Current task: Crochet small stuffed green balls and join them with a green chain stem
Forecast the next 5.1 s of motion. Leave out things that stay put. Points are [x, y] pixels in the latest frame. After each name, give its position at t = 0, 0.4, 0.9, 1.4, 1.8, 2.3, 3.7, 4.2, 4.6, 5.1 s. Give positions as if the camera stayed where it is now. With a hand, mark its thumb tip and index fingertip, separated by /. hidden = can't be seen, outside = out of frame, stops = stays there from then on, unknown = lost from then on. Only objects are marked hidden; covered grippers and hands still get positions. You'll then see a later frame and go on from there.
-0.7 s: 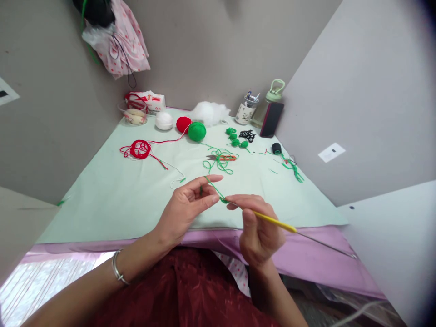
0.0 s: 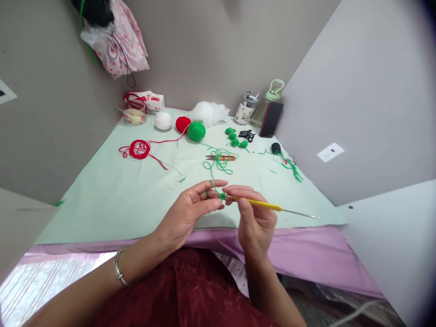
yellow-handled crochet hook: [263, 204] [261, 218] [260, 206] [268, 204] [262, 216] [265, 197] [265, 205] [242, 231] [263, 199] [265, 200]
right hand: [242, 198]/[233, 195] [233, 205]/[226, 197] [236, 198]/[228, 194] [248, 197]/[239, 194] [236, 201]/[230, 195] [253, 194]/[241, 195] [244, 199]/[236, 196] [228, 208]/[220, 200] [247, 195]/[238, 194] [250, 196]/[239, 196]

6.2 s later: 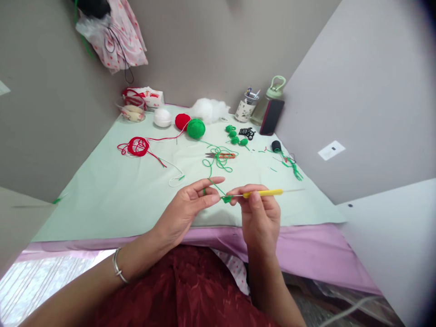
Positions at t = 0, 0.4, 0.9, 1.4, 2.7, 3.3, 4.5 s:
yellow-handled crochet hook: [264, 193] [270, 199] [245, 234] [265, 213] [267, 204] [263, 206] [275, 210]
small green crochet piece with working yarn: [227, 199] [226, 200] [223, 196] [225, 196] [216, 194] [229, 198] [226, 200]
right hand: [252, 190]/[240, 192] [253, 196]/[240, 195] [228, 210]/[221, 200] [237, 201]/[228, 197] [246, 196]/[238, 193] [240, 196]/[234, 192] [254, 202]/[240, 197]

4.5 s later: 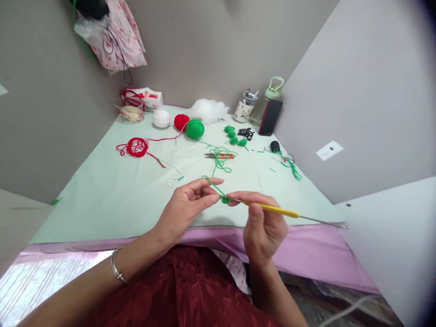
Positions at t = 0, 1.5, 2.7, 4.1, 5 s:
yellow-handled crochet hook: [274, 210] [271, 206] [267, 206] [261, 204] [274, 204]
small green crochet piece with working yarn: [225, 200] [224, 196] [224, 197] [222, 197] [218, 196]
right hand: [253, 202]/[239, 197] [252, 199]/[242, 197] [243, 200]/[234, 197] [240, 198]/[233, 195] [257, 197]/[247, 192]

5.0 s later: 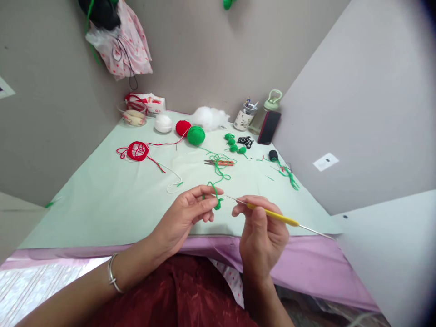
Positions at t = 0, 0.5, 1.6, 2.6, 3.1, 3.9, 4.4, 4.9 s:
yellow-handled crochet hook: [274, 215] [272, 217] [275, 222] [271, 221] [247, 238] [272, 209] [274, 222] [277, 226]
left hand: [223, 199]/[223, 194] [222, 198]/[220, 198] [225, 203]/[222, 199] [226, 202]/[222, 202] [224, 204]/[217, 179] [224, 201]/[224, 185] stops
right hand: [257, 207]/[248, 202] [253, 209]/[244, 205] [255, 210]/[245, 205] [250, 210]/[240, 207] [228, 211]/[227, 203] [254, 205]/[242, 203] [248, 214]/[237, 211] [251, 215]/[241, 211]

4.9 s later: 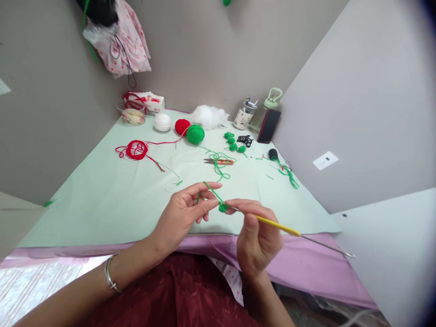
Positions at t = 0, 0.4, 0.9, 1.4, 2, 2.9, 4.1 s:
yellow-handled crochet hook: [276, 224] [271, 231] [260, 242] [270, 220] [271, 213] [256, 224] [255, 205]
left hand: [220, 199]/[221, 185] [222, 202]/[222, 185] [221, 205]/[218, 181] [221, 200]/[222, 183] [224, 204]/[225, 187] [228, 203]/[224, 181] [227, 208]/[225, 183]
right hand: [250, 213]/[240, 209] [242, 216]/[234, 209] [234, 223]/[230, 212] [246, 209]/[239, 206] [248, 206]/[242, 206] [231, 207]/[226, 203] [238, 197]/[233, 195]

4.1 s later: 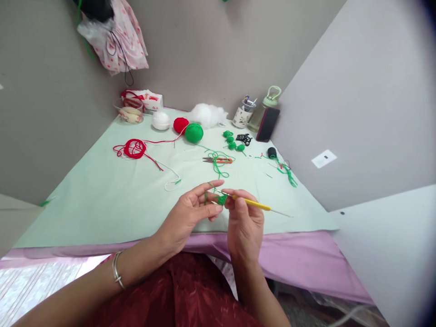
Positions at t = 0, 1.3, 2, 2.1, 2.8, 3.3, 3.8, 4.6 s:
yellow-handled crochet hook: [254, 203] [256, 225] [267, 209] [269, 214] [235, 250] [261, 227] [264, 212] [254, 224]
left hand: [226, 207]/[224, 182] [225, 205]/[221, 180] [221, 204]/[220, 181] [220, 202]/[219, 181] [219, 196]/[217, 178] [219, 197]/[217, 177] [218, 197]/[220, 181] [223, 200]/[225, 187]
right hand: [237, 196]/[231, 193] [231, 205]/[226, 199] [248, 204]/[237, 202] [245, 207]/[236, 204] [220, 218]/[214, 213] [234, 211]/[226, 205] [246, 204]/[236, 203] [230, 210]/[224, 202]

